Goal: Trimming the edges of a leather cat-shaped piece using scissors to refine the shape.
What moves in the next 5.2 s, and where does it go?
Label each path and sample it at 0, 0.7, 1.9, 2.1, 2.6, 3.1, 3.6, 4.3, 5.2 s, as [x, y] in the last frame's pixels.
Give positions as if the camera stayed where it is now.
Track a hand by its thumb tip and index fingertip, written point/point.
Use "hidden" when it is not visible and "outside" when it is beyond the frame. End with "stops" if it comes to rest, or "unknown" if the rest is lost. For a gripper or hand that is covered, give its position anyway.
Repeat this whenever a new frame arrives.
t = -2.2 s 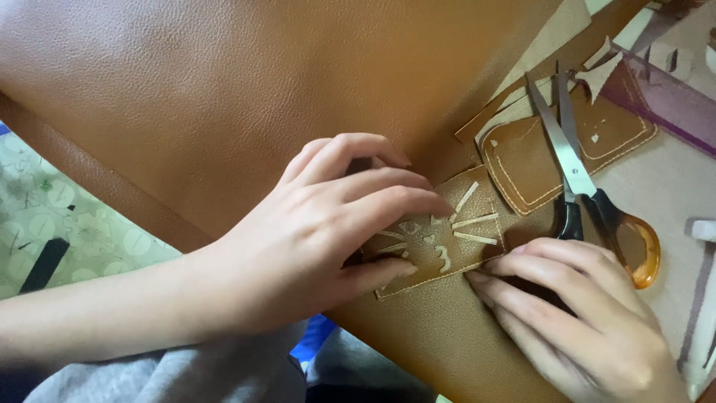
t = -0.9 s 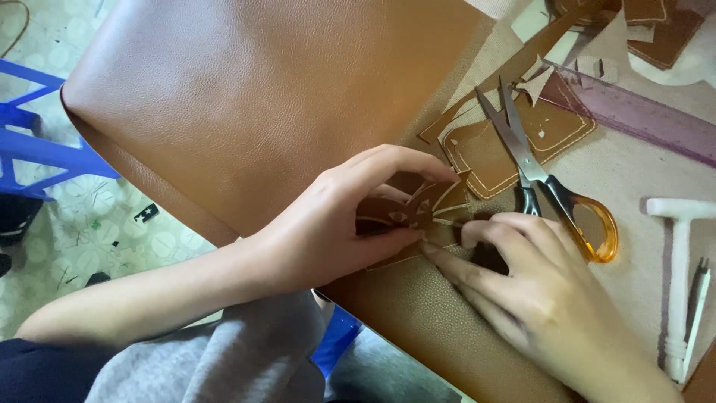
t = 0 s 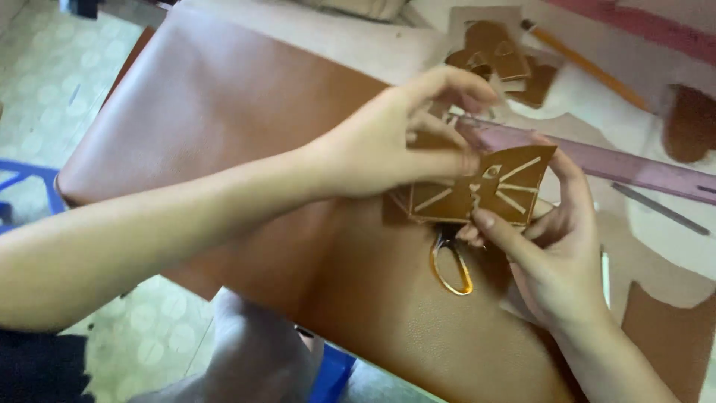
brown leather cat-face piece: [475, 185] [518, 145] [512, 157] [512, 157] [510, 155] [509, 152] [511, 154] [511, 154] outside
left hand: [470, 168]/[491, 103] [490, 186]/[492, 154] [488, 180]/[487, 169] [488, 184]/[489, 168] [485, 188]/[486, 168] [485, 182]/[486, 165] [491, 184]/[489, 169] [488, 185]/[487, 171] [359, 23]/[350, 9]
right hand: [480, 219]/[535, 143] [510, 180]/[534, 151] [515, 176]/[521, 166] [510, 179]/[523, 166] [512, 174]/[518, 164] [511, 179]/[534, 149] [511, 179]/[532, 156] [512, 177]/[534, 148] [548, 164]/[551, 149]

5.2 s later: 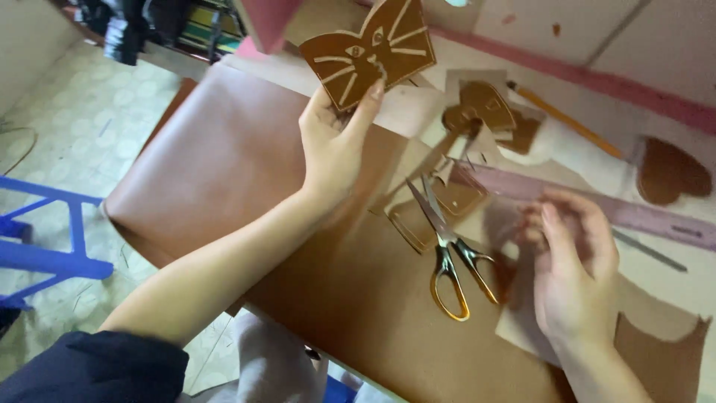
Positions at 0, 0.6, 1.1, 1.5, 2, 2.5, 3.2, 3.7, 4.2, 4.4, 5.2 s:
brown leather cat-face piece: [370, 55] [474, 189] [487, 219] [488, 221] stops
left hand: [378, 93]/[372, 81] [455, 210]/[456, 192] [473, 242]/[476, 232] [472, 245]/[475, 233] [475, 255]/[480, 230] [473, 251]/[479, 229] [472, 250]/[481, 228] [474, 257]/[481, 232] [473, 250]/[481, 231] stops
right hand: [546, 213]/[549, 199] [525, 226]/[551, 181] [493, 237]/[520, 192] [492, 237]/[518, 192] [496, 236]/[530, 191] [490, 244]/[528, 194] [491, 242]/[524, 194] [491, 241]/[522, 198] [490, 240]/[519, 201] [490, 239]/[519, 201] [491, 238]/[513, 206]

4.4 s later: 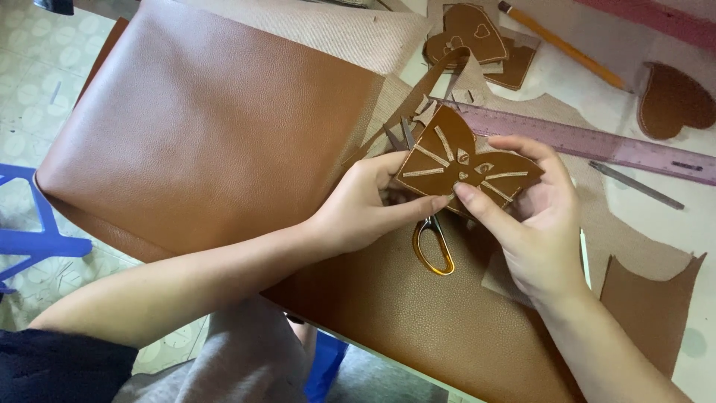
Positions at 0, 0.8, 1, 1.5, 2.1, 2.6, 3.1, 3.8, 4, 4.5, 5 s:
left hand: [443, 201]/[452, 181] [442, 197]/[449, 179] [441, 196]/[450, 180] [445, 208]/[448, 178] [446, 210]/[444, 181] [444, 205]/[448, 181] [440, 202]/[445, 180] [436, 197]/[443, 180] [434, 195]/[440, 178] [434, 194]/[438, 179] [432, 189]/[433, 187]
right hand: [462, 189]/[494, 144] [463, 188]/[487, 150] [458, 191]/[483, 155] [463, 187]/[490, 150] [463, 188]/[490, 150] [460, 191]/[487, 152] [457, 194]/[484, 155] [459, 195]/[486, 157] [458, 196]/[484, 158] [459, 195]/[480, 159] [457, 200]/[485, 153]

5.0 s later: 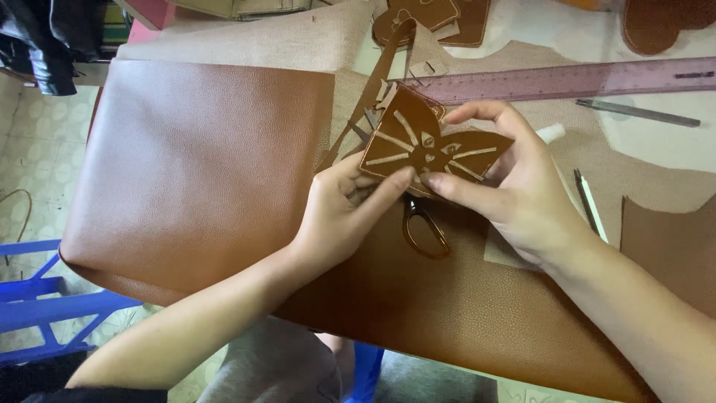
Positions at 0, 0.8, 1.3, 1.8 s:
brown leather cat-face piece: [432, 151] [425, 163] [395, 143] [401, 147]
left hand: [405, 176]/[408, 172] [412, 182]/[400, 148] [389, 164]/[368, 135] [396, 168]/[379, 138]
right hand: [429, 181]/[448, 125] [428, 193]/[439, 127] [436, 180]/[451, 115] [420, 182]/[421, 162]

